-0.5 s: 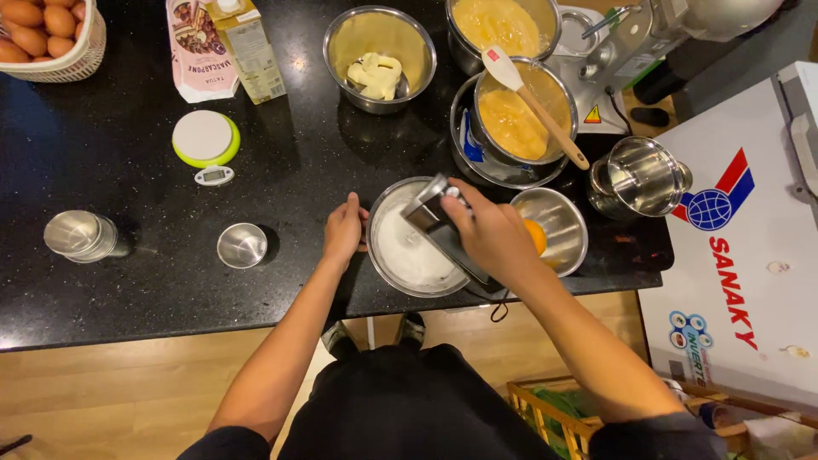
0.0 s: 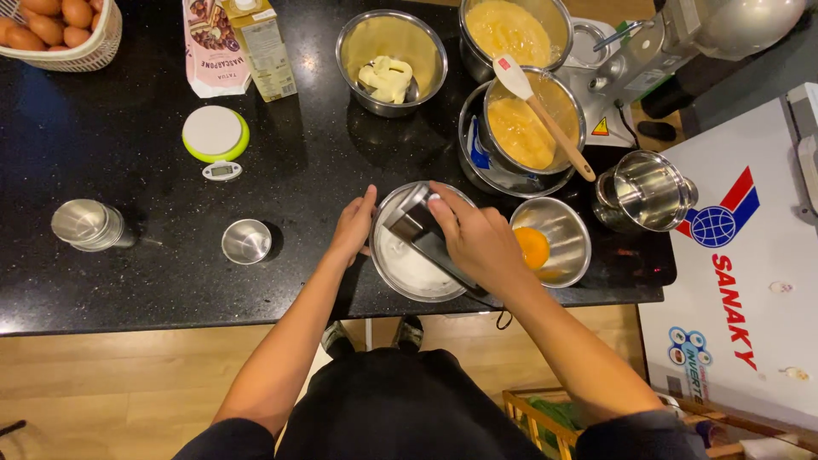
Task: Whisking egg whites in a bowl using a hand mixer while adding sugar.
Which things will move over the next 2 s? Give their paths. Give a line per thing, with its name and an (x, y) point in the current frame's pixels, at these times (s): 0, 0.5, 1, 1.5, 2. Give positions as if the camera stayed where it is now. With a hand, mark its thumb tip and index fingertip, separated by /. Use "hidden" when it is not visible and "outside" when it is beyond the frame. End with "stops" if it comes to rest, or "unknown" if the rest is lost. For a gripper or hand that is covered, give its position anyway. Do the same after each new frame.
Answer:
black and silver hand mixer: (437, 238) (459, 262) (481, 253) (446, 217) (441, 241)
left hand: (370, 189)/(377, 215) (360, 240)/(378, 251) (349, 241)/(371, 258) (370, 190)/(379, 218) (357, 265)/(379, 287)
right hand: (435, 204)/(434, 186) (438, 260)/(453, 208) (460, 251)/(476, 201) (429, 221)/(446, 171) (426, 246)/(438, 194)

